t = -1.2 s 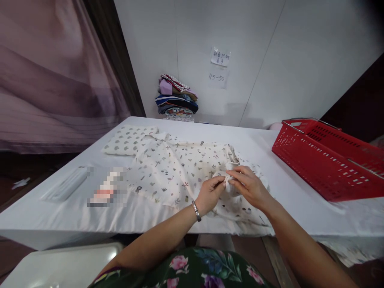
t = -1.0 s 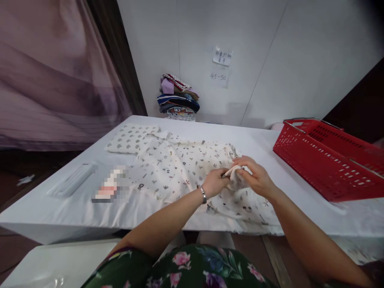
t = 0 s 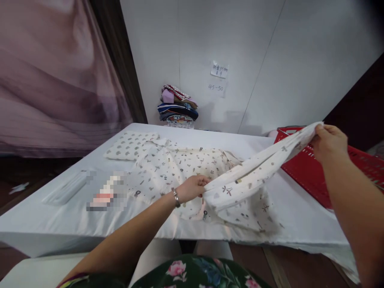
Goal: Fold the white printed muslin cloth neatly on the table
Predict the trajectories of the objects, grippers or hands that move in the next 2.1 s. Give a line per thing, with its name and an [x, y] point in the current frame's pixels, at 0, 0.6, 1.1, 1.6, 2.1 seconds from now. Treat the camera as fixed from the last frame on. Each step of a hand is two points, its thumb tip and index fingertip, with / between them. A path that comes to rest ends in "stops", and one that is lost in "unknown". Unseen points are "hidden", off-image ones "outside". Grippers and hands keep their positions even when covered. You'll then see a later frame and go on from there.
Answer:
left hand: [207, 192]/[212, 188] [215, 212]/[212, 215] [203, 188]/[204, 195] [207, 195]/[208, 197] [225, 236]/[227, 229]
right hand: [319, 127]/[322, 127] [302, 130]/[304, 131] [296, 138]/[297, 143] [304, 144]/[305, 147] [304, 148]/[307, 149]

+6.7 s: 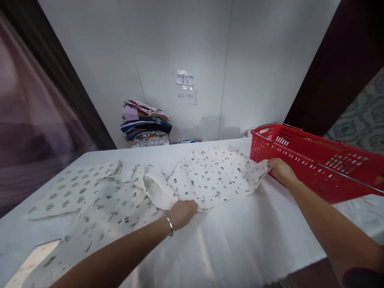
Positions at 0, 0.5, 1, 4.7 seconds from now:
white printed muslin cloth: [177, 186] [176, 200] [188, 207] [180, 212]
left hand: [195, 209]/[192, 210] [201, 237]/[199, 238] [207, 255]/[202, 251] [70, 211]/[79, 206]
right hand: [274, 167]/[268, 167] [302, 200]/[295, 201] unknown

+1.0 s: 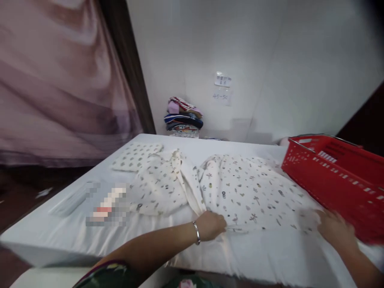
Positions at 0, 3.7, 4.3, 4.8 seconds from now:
white printed muslin cloth: [213, 190] [208, 190] [214, 189] [192, 133]
left hand: [224, 232]/[220, 229] [138, 167]/[142, 165] unknown

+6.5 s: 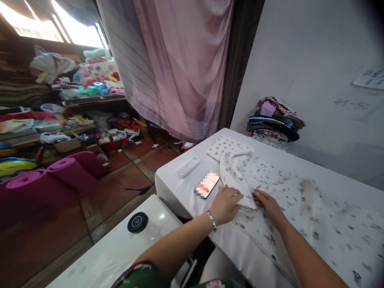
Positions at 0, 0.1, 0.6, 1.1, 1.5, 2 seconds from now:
white printed muslin cloth: [297, 212] [296, 209] [283, 198] [258, 184] [254, 182] [256, 186]
white remote control: [188, 167] [188, 167] [189, 166] [177, 172] [157, 283] outside
left hand: [240, 207]/[244, 198] [223, 197]/[222, 183] [194, 170]/[186, 161] [184, 175]/[178, 171] [161, 283]/[163, 283] outside
right hand: [255, 193]/[253, 191] [255, 194]/[253, 191] [255, 198]/[253, 194] [255, 201]/[256, 196] [256, 201]/[255, 195] [257, 204]/[254, 197]

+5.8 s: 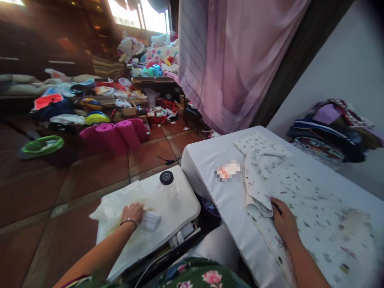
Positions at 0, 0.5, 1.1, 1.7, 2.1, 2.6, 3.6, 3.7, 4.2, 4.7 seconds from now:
white printed muslin cloth: [309, 208] [334, 238] [334, 241] [299, 215] [279, 189] [252, 175] [300, 188] [303, 192] [309, 200] [308, 200]
left hand: [141, 209]/[143, 209] [196, 205]/[199, 201] [255, 161]/[248, 155] unknown
right hand: [273, 206]/[269, 200] [276, 199]/[272, 193] [254, 198]/[256, 183] [291, 155]/[289, 154] [275, 140]/[277, 142] [257, 127]/[260, 123] [241, 145]/[241, 143] [244, 146]/[245, 144] [250, 149]/[249, 148] [236, 160]/[240, 151]

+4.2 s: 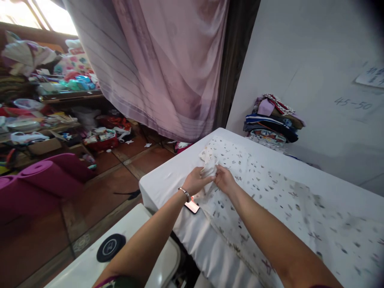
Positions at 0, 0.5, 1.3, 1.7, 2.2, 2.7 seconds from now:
left hand: [213, 177]/[207, 173] [203, 174]/[198, 172] [190, 173]/[188, 179] [192, 175]/[195, 174] [186, 168]/[189, 174] [186, 167]/[187, 170]
right hand: [215, 166]/[213, 164] [203, 188]/[205, 174] [218, 178]/[218, 179] [196, 171]/[197, 171] [191, 172]/[188, 172] [187, 176]/[182, 165]

